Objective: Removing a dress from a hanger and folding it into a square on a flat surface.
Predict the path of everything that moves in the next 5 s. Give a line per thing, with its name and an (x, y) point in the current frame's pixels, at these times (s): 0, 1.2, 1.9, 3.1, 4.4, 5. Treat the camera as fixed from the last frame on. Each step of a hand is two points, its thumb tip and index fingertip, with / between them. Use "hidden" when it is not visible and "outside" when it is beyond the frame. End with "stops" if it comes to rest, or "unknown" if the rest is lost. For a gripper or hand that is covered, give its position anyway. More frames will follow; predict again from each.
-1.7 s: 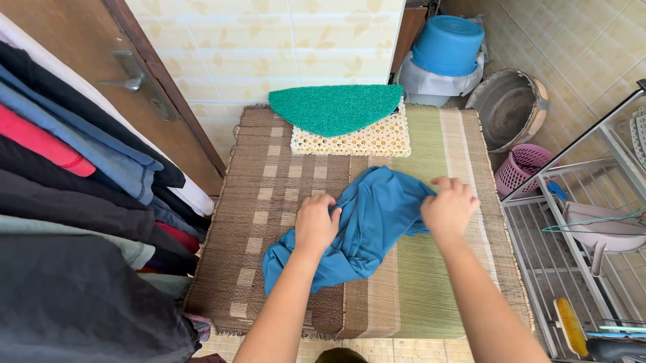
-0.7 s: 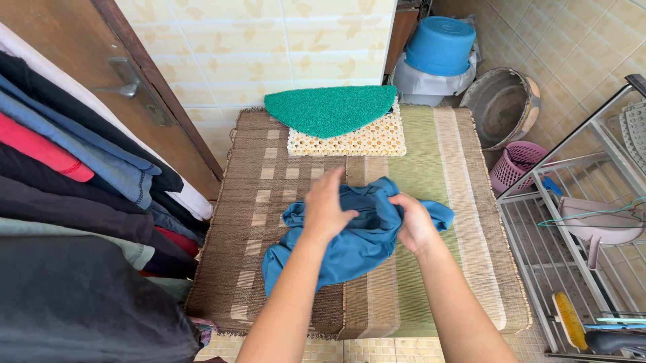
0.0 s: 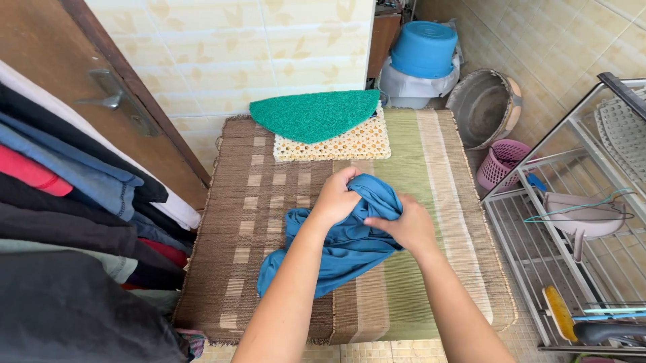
blue garment: (345, 234) (350, 236) (335, 237) (328, 232) (341, 227) (339, 228)
left hand: (364, 187)/(369, 184) (341, 215)/(337, 211) (329, 185)/(333, 180) (315, 272)/(291, 265) (294, 237)/(292, 223) (312, 252)/(301, 235)
right hand: (364, 221)/(388, 200) (384, 197)/(378, 194) (361, 212)/(358, 195) (349, 229)/(349, 223) (392, 195)/(394, 183) (356, 207)/(338, 191)

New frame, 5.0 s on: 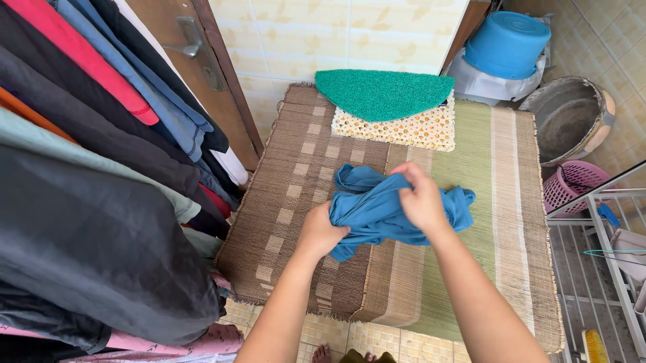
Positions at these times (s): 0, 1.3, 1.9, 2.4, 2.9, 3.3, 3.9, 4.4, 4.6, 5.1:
blue garment: (384, 210) (372, 216) (402, 202) (392, 223) (379, 164) (399, 101) (365, 189) (364, 192) (364, 194) (369, 213)
left hand: (352, 227)/(343, 209) (331, 198)/(338, 192) (298, 196)/(303, 194) (364, 222)/(334, 209) (360, 154)/(348, 143) (363, 109)/(338, 82) (308, 233)/(299, 232) (290, 220)/(280, 215) (266, 206)/(268, 208) (299, 226)/(276, 210)
right hand: (406, 193)/(391, 172) (367, 210)/(360, 202) (522, 145)/(521, 166) (420, 246)/(442, 200) (425, 159)/(430, 148) (435, 127)/(473, 65) (468, 249)/(471, 243) (491, 221)/(484, 221) (526, 215)/(515, 215) (454, 243)/(460, 251)

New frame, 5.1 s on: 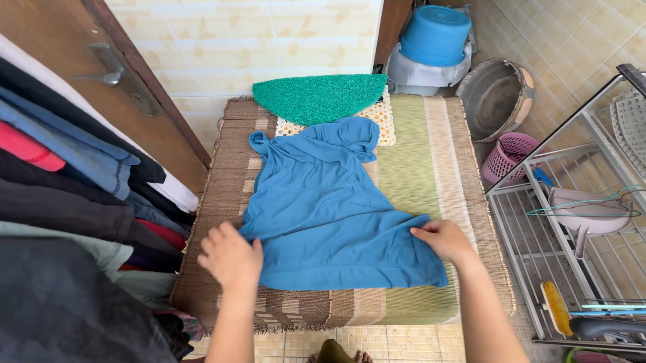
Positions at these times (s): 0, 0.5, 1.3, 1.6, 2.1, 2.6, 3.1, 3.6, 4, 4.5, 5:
blue garment: (325, 217) (311, 207) (314, 205) (318, 206) (317, 210) (327, 217) (324, 243) (323, 250) (327, 244) (332, 225) (334, 244)
left hand: (256, 244)/(229, 232) (409, 228)/(382, 225) (372, 221)/(358, 217) (334, 238)/(328, 233) (256, 263)/(226, 259) (247, 274)/(240, 276) (230, 314)/(220, 304) (243, 302)/(237, 306) (268, 191)/(253, 192) (250, 171)/(243, 168) (252, 203)/(246, 200)
right hand: (409, 230)/(417, 236) (390, 288)/(401, 286) (408, 189)/(400, 184) (426, 196)/(424, 192) (383, 257)/(387, 254) (464, 241)/(457, 239) (472, 308)/(451, 296) (460, 299)/(451, 298) (381, 169)/(383, 171) (401, 137)/(398, 140) (414, 168)/(419, 174)

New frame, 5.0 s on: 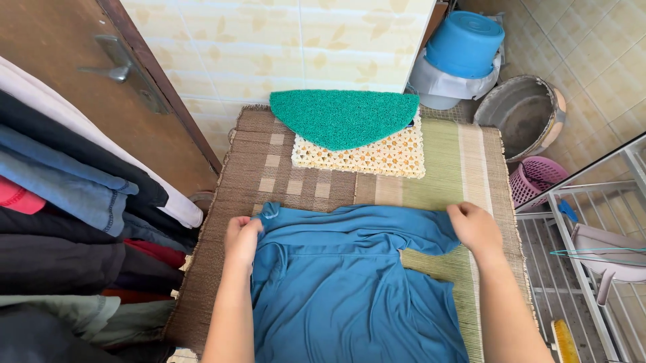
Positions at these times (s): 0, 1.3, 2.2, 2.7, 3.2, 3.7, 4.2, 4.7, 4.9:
blue garment: (348, 284) (353, 270) (344, 273) (345, 270) (347, 267) (344, 270) (337, 292) (348, 284) (351, 284)
left hand: (261, 228)/(255, 222) (261, 178)/(265, 177) (274, 231)/(276, 227) (283, 258)/(284, 246) (247, 286)/(238, 281) (286, 334)/(271, 319) (226, 340)/(237, 342) (242, 360)/(240, 357) outside
right hand: (446, 207)/(450, 212) (468, 176)/(473, 175) (313, 190)/(310, 185) (312, 180)/(306, 170) (310, 167)/(305, 162) (296, 214)/(295, 195) (436, 322)/(448, 307) (474, 349)/(483, 354) outside

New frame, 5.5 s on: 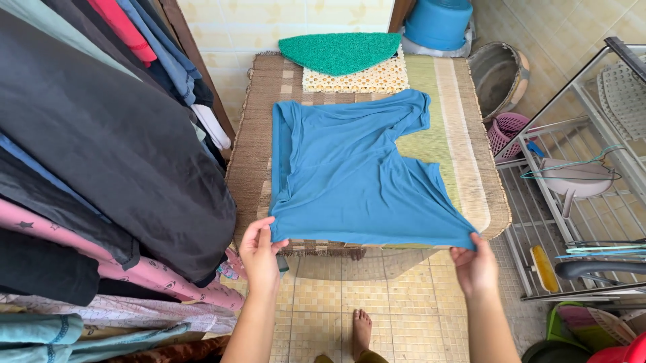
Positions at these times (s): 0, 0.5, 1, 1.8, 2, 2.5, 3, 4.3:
blue garment: (355, 173) (369, 136) (361, 135) (357, 134) (355, 89) (370, 43) (357, 124) (363, 145)
left hand: (265, 225)/(271, 216) (282, 161)/(273, 140) (276, 115)/(271, 118) (276, 111)/(280, 111) (270, 67)/(278, 65) (270, 67)/(279, 54) (271, 154)/(281, 149) (366, 121)/(367, 112)
right hand: (472, 232)/(468, 234) (491, 140)/(490, 129) (433, 96)/(438, 99) (425, 97)/(421, 96) (438, 62)/(431, 59) (472, 74)/(457, 61) (448, 170)/(434, 162) (428, 120)/(432, 115)

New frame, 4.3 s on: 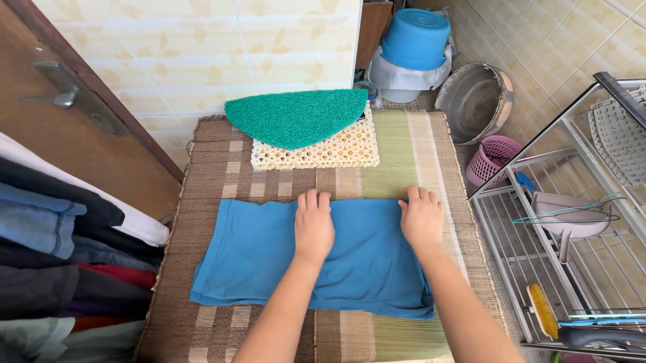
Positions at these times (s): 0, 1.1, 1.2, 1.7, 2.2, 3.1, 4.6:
blue garment: (328, 254) (328, 254) (328, 254) (319, 258) (318, 260) (256, 267) (265, 259)
left hand: (326, 210)/(327, 199) (390, 317)/(379, 282) (408, 338)/(403, 296) (428, 314)/(415, 297) (404, 306)/(405, 294) (202, 312)/(208, 319) (248, 240)/(236, 226)
right hand: (402, 202)/(407, 195) (401, 240)/(416, 223) (400, 223)/(410, 211) (389, 210)/(396, 207) (395, 202)/(394, 195) (226, 197)/(229, 187) (298, 230)/(303, 228)

